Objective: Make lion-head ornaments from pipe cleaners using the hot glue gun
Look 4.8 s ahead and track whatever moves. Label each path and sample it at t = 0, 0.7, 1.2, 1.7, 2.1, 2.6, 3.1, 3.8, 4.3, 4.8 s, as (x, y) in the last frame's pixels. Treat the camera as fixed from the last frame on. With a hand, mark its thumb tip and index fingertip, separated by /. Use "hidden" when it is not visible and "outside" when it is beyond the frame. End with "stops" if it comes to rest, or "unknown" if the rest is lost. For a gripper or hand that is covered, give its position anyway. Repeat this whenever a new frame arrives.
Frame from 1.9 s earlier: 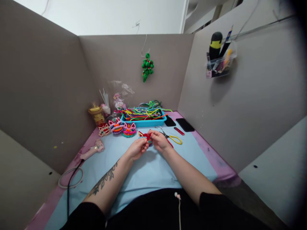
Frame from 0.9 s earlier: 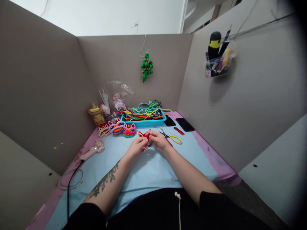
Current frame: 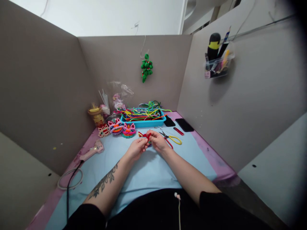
short red pipe cleaner piece: (148, 137) (148, 138) (147, 138) (147, 138) (148, 139) (148, 138) (148, 139) (133, 133) (134, 134) (136, 134)
left hand: (149, 140)/(148, 143) (148, 140)/(147, 144) (148, 140)/(148, 140) (149, 142)/(148, 144) (149, 143)/(149, 142) (149, 141)/(149, 143) (149, 141)/(148, 141) (134, 131)/(134, 131) (134, 132)/(135, 132) (136, 135)/(137, 133)
right hand: (150, 137)/(149, 135) (151, 134)/(150, 133) (150, 135)/(151, 137) (149, 135)/(149, 137) (150, 135)/(150, 137) (149, 135)/(150, 138) (151, 134)/(151, 135) (145, 130)/(145, 130) stops

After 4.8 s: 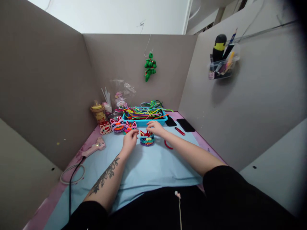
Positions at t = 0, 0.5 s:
short red pipe cleaner piece: (138, 132) (145, 135)
left hand: (138, 134)/(139, 131) (148, 137)/(147, 137)

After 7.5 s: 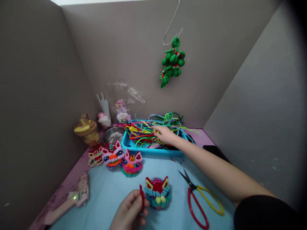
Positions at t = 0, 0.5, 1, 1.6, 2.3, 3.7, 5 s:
short red pipe cleaner piece: (142, 195) (148, 202) outside (153, 207) (162, 218) (164, 220) (167, 220)
left hand: (145, 195)/(144, 199) (146, 211)/(145, 200) outside (152, 207)/(151, 203) (165, 227)/(162, 204) (167, 229)/(163, 215) outside/(168, 220)
right hand: (156, 134)/(156, 135) (161, 214)/(158, 213) outside outside/(174, 223) outside/(166, 225) (166, 229)/(166, 220) (170, 229)/(171, 225)

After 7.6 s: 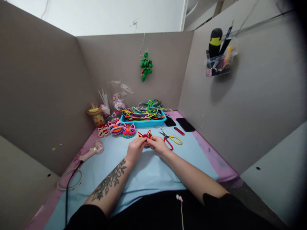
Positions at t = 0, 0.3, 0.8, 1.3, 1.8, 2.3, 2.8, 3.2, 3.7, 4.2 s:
right hand: (147, 139)/(151, 143) (147, 142)/(147, 143) (149, 139)/(150, 141) (149, 142)/(147, 138) (150, 139)/(150, 140) (148, 141)/(147, 141) (150, 138)/(150, 140) (150, 140)/(148, 138) (149, 138)/(149, 140) (149, 137)/(151, 139)

